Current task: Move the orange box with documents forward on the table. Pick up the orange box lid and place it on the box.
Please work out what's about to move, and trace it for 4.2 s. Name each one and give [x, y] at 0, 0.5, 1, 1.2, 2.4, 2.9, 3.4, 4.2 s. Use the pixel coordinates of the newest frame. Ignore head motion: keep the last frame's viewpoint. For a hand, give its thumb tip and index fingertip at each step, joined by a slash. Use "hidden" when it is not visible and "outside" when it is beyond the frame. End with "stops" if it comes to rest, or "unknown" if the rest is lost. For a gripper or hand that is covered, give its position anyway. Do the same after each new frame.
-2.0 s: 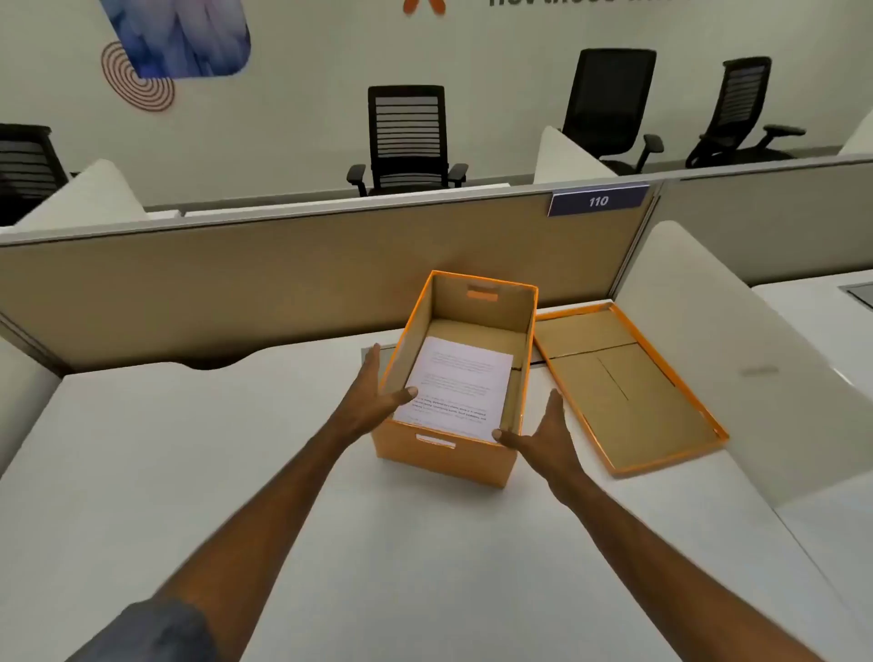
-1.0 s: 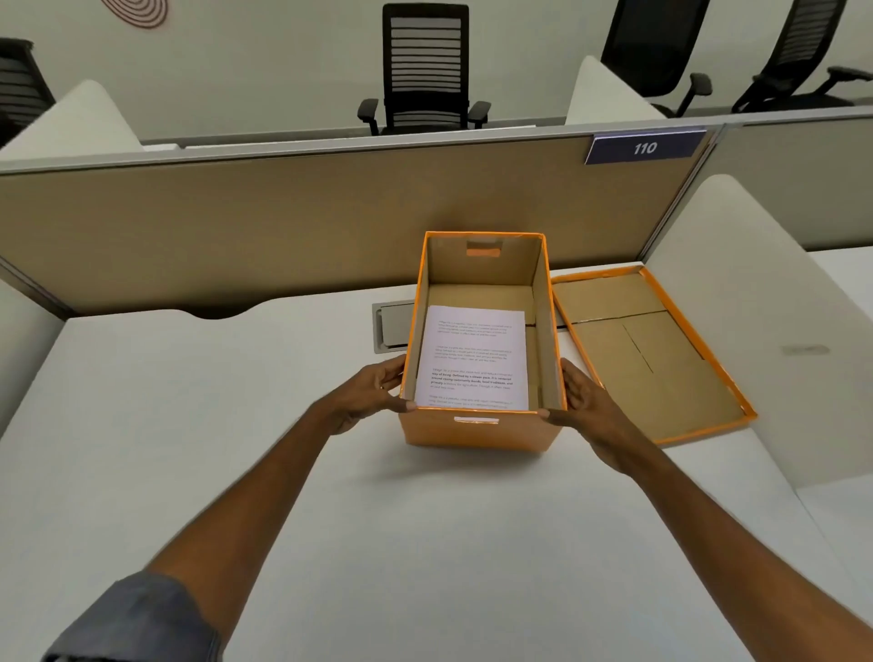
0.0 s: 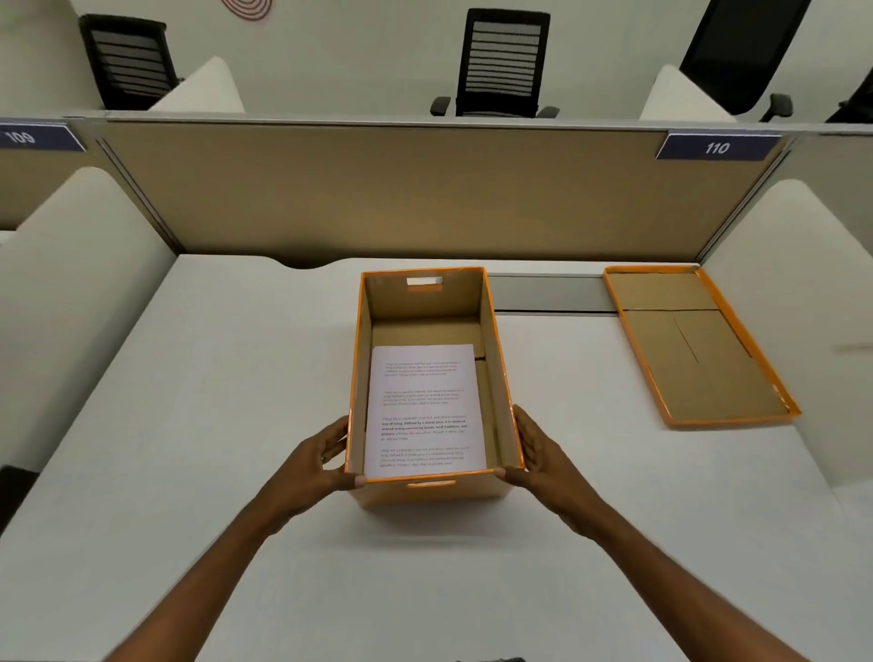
orange box lid: [696, 344] [696, 344] [696, 344] [696, 344] [700, 344] [696, 349] [688, 326] [627, 314]
left hand: [369, 485]/[361, 413] [395, 426]/[347, 376] [716, 426]/[705, 357] [749, 422]/[738, 366] [677, 418]/[656, 389] [656, 440]/[631, 390] [606, 445]/[592, 377] [601, 433]/[691, 406]
right hand: [492, 474]/[500, 403] [523, 431]/[563, 375] [733, 416]/[773, 378] [766, 405]/[801, 369] [761, 423]/[766, 389] [770, 448]/[778, 393] [764, 468]/[794, 416] [741, 451]/[715, 420]

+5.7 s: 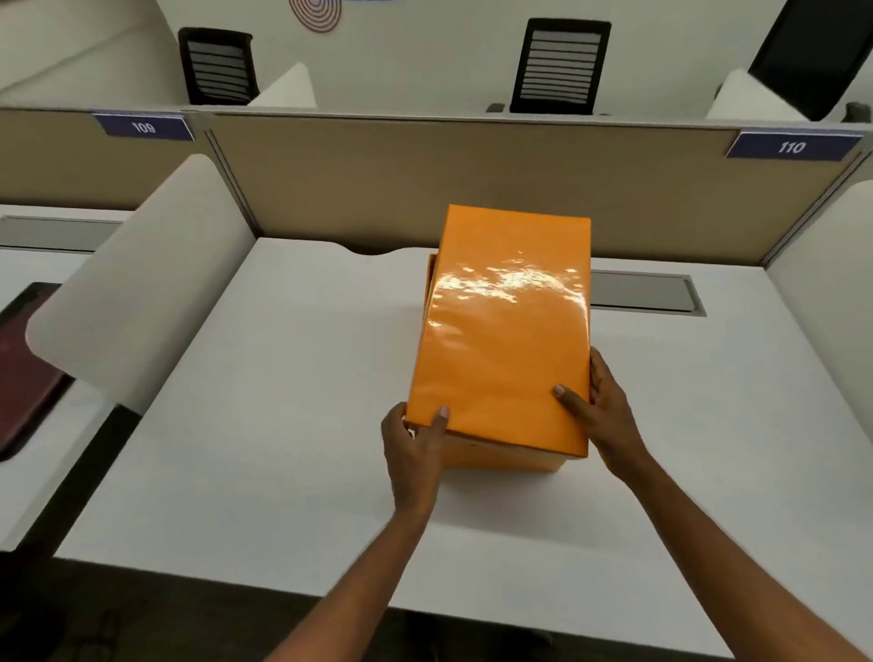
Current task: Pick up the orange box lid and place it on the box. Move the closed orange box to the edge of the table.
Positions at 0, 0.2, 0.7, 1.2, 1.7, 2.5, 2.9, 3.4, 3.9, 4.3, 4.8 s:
orange box with documents: [499, 455] [499, 455] [499, 455] [499, 455] [499, 455] [499, 455] [483, 450] [486, 464] [397, 403] [248, 339] [223, 322]
orange box lid: [507, 325] [500, 323] [484, 336] [482, 336] [487, 341] [493, 346] [491, 332] [493, 343] [395, 282] [262, 231] [229, 226]
left hand: [444, 407]/[417, 403] [444, 407]/[415, 404] [432, 419]/[411, 422] [425, 416]/[413, 387] [448, 291]/[418, 262] [462, 287]/[426, 251] [441, 388]/[428, 362] [435, 407]/[422, 382] [328, 348]/[315, 325] [179, 287]/[185, 263] [146, 279]/[162, 274]
right hand: [558, 382]/[582, 342] [551, 377]/[569, 341] [545, 375]/[564, 346] [545, 375]/[570, 349] [543, 302]/[561, 283] [532, 295]/[549, 263] [552, 383]/[552, 386] [556, 411]/[556, 404] [459, 343]/[465, 336] [304, 296]/[310, 292] [266, 280]/[273, 279]

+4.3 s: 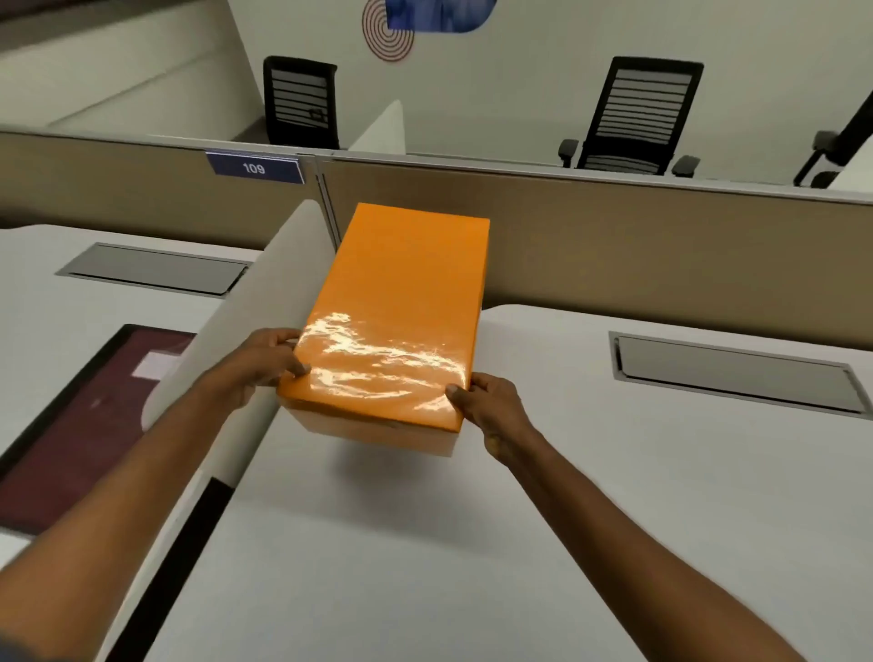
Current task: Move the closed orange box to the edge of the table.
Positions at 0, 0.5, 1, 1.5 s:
orange box with documents: [375, 431] [333, 395] [331, 392] [325, 387]
orange box lid: [402, 308] [350, 290] stops
left hand: [307, 370]/[309, 336] [259, 344]/[273, 338] [305, 339]/[299, 322] [315, 342]/[315, 317]
right hand: [449, 390]/[451, 382] [389, 355]/[391, 350] [359, 353]/[384, 329] [330, 363]/[355, 337]

